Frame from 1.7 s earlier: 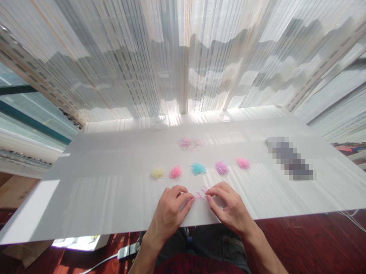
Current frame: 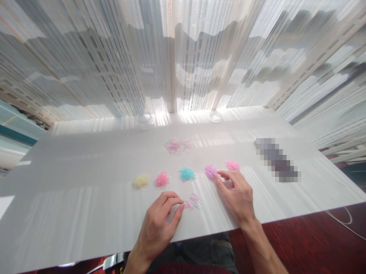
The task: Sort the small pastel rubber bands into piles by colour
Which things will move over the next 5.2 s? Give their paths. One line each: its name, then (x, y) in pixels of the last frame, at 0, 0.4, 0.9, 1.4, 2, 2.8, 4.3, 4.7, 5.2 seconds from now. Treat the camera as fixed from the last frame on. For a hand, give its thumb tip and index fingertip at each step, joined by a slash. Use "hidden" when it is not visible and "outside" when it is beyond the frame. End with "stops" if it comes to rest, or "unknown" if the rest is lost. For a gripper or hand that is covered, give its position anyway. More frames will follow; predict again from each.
light pink rubber band: hidden hidden hidden (186, 206) (187, 204) (243, 168) hidden hidden hidden
coral pink rubber band: hidden hidden hidden hidden hidden hidden (180, 177) (162, 178) hidden
light pink rubber band: hidden hidden hidden hidden hidden hidden (179, 206) (164, 208) (165, 204)
left hand: (179, 206)/(183, 205) (176, 206)/(178, 201) (177, 207)/(180, 204) (178, 207)/(182, 208) (179, 208)/(182, 202) (180, 208)/(185, 207) (173, 209)/(178, 208) (158, 212)/(164, 210) (160, 209)/(165, 207)
right hand: (217, 175)/(217, 175) (216, 189)/(214, 188) (193, 209)/(189, 206) (195, 206)/(190, 207) (195, 206)/(192, 205) (247, 169)/(247, 169) (185, 175)/(182, 177) (167, 179)/(164, 181) (170, 200)/(166, 199)

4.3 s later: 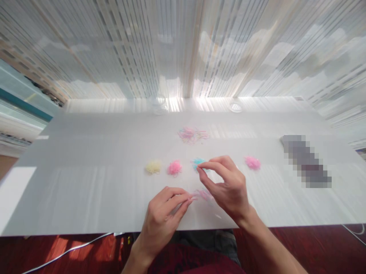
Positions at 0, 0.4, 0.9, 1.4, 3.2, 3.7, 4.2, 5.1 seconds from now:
coral pink rubber band: (197, 168) (176, 167) hidden hidden hidden hidden hidden hidden
light pink rubber band: (193, 198) (176, 197) (178, 193) (197, 199) (258, 162) (261, 162) hidden hidden
left hand: (186, 199)/(193, 199) (171, 200)/(177, 199) (173, 198)/(179, 197) (193, 201)/(197, 202) unknown
right hand: (203, 167)/(199, 168) (181, 168)/(177, 169) (185, 191)/(180, 189) (202, 199)/(198, 199) (260, 167)/(259, 163) (264, 166)/(262, 162) (261, 164)/(259, 160) (258, 167)/(253, 159)

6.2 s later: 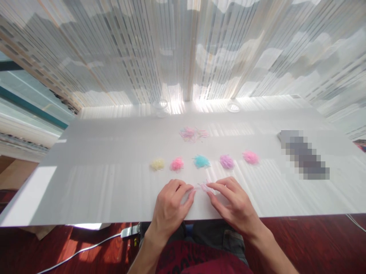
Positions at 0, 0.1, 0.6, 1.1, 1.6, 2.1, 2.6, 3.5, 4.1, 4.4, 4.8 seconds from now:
light pink rubber band: hidden hidden (197, 188) (198, 188) (259, 157) (259, 156) hidden hidden hidden hidden hidden
coral pink rubber band: hidden hidden hidden hidden hidden hidden hidden hidden (201, 194) (203, 196) (174, 164)
left hand: (192, 190)/(193, 190) (192, 190)/(193, 192) (192, 189)/(196, 189) (191, 190)/(194, 188) (191, 189)/(193, 186) (191, 188)/(193, 186) (191, 189)/(194, 188) (190, 196)/(192, 199) (196, 198)/(197, 193) (197, 198)/(200, 198) (171, 169)/(171, 167)
right hand: (212, 192)/(207, 186) (208, 191)/(204, 186) (204, 189)/(198, 185) (206, 188)/(201, 186) (264, 157)/(263, 157) (265, 158)/(262, 156) (246, 161)/(249, 149) (209, 198)/(203, 190) (208, 196)/(205, 194) (210, 197)/(207, 195) (214, 189)/(209, 187)

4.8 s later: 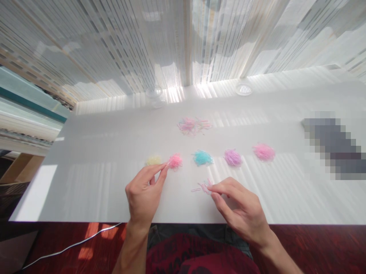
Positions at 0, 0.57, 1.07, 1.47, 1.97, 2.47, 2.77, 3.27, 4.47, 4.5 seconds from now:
pale pastel rubber band: hidden hidden hidden hidden (201, 187) (201, 193) (203, 198) (207, 202) (219, 195) (224, 190)
left hand: (166, 168)/(166, 166) (168, 167)/(169, 163) (173, 179)/(175, 174) (196, 188)/(200, 180) (194, 187)/(197, 189) (194, 195)/(199, 194) (196, 201)/(201, 201) (202, 203)/(203, 198) (198, 199)/(202, 199) (197, 198)/(200, 197)
right hand: (214, 193)/(208, 191) (214, 191)/(209, 192) (227, 189)/(221, 185) (215, 196)/(213, 191) (215, 193)/(212, 192) (209, 199)/(206, 194) (211, 199)/(207, 198) (212, 201)/(210, 205) (228, 193)/(225, 197) (231, 189)/(228, 193)

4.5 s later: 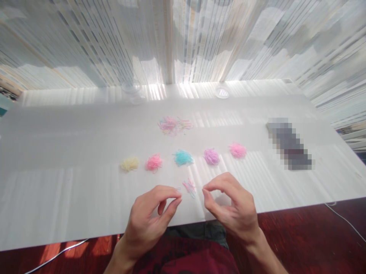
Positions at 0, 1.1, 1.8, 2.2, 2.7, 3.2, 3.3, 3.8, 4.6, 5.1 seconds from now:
purple rubber band: hidden (176, 189) (183, 198) (185, 198) (185, 198) (185, 198) (186, 197) (195, 188) (220, 155) hidden
left hand: (176, 200)/(179, 199) (166, 193)/(168, 195) (176, 200)/(180, 200) (176, 200)/(182, 199) (180, 199)/(183, 199) (179, 200)/(181, 199) (179, 200)/(181, 199) (179, 200)/(180, 194) (179, 198)/(183, 194) (177, 192)/(180, 188)
right hand: (209, 188)/(206, 192) (216, 179)/(210, 179) (191, 197)/(186, 194) (192, 198)/(186, 197) (192, 197)/(188, 198) (193, 199)/(189, 197) (193, 197)/(189, 197) (202, 187)/(200, 188) (223, 158)/(220, 153) (223, 161)/(218, 157)

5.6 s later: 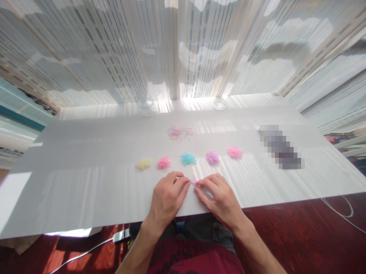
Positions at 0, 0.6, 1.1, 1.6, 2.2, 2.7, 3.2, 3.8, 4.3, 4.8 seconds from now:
light pink rubber band: hidden (186, 186) (182, 185) (160, 162) (181, 174) (226, 160) (242, 152) hidden hidden hidden
coral pink rubber band: hidden hidden hidden hidden hidden hidden hidden (181, 187) (158, 163) (161, 158)
left hand: (187, 182)/(189, 182) (180, 189)/(184, 188) (177, 189)/(180, 186) (155, 166)/(157, 163) (173, 177)/(176, 172) (194, 184)/(196, 176) (188, 184)/(192, 179) (176, 191)/(177, 190) (154, 167)/(157, 166) (156, 160)/(159, 159)
right hand: (198, 188)/(196, 187) (193, 190)/(190, 185) (188, 187)/(185, 186) (196, 178)/(192, 178) (195, 179)/(193, 174) (228, 168)/(225, 168) (247, 154)/(244, 153) (188, 187)/(182, 188) (191, 176)/(186, 174) (205, 180)/(201, 179)

